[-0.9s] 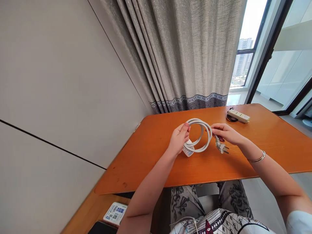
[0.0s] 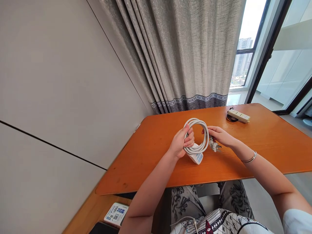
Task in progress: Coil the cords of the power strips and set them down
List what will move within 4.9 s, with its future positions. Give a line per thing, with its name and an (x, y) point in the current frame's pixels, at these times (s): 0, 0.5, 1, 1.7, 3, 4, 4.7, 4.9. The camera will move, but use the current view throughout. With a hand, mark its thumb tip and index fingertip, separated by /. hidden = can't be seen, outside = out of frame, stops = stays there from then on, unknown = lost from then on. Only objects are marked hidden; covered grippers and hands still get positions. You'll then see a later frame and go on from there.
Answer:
left hand: (188, 120)/(188, 134) (188, 123)/(190, 130) (189, 124)/(192, 129) (187, 120)/(192, 126) (178, 118)/(188, 132) (184, 119)/(192, 128) (196, 123)/(194, 129) (198, 123)/(195, 131)
right hand: (205, 130)/(202, 135) (210, 132)/(208, 132) (204, 130)/(206, 125) (201, 130)/(200, 128) (202, 136)/(204, 136) (203, 128)/(198, 119) (202, 130)/(194, 121) (202, 131)/(194, 120)

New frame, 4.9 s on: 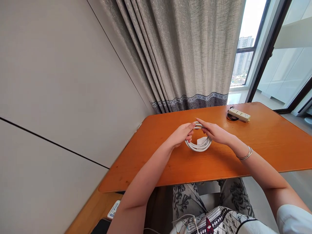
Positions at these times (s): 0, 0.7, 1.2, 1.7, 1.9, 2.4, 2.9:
white power strip with coiled cord: (199, 140) (201, 136) (195, 135) (204, 134) (204, 137) (216, 140) hidden
left hand: (199, 122)/(196, 130) (190, 112)/(190, 123) (177, 111)/(179, 119) (195, 122)/(195, 132) (195, 124)/(195, 133) (200, 131)/(202, 135) (188, 135)/(189, 135)
right hand: (203, 129)/(195, 119) (210, 141)/(198, 137) (210, 152)/(200, 140) (210, 122)/(211, 109) (209, 126)/(204, 132) (218, 131)/(218, 134) unknown

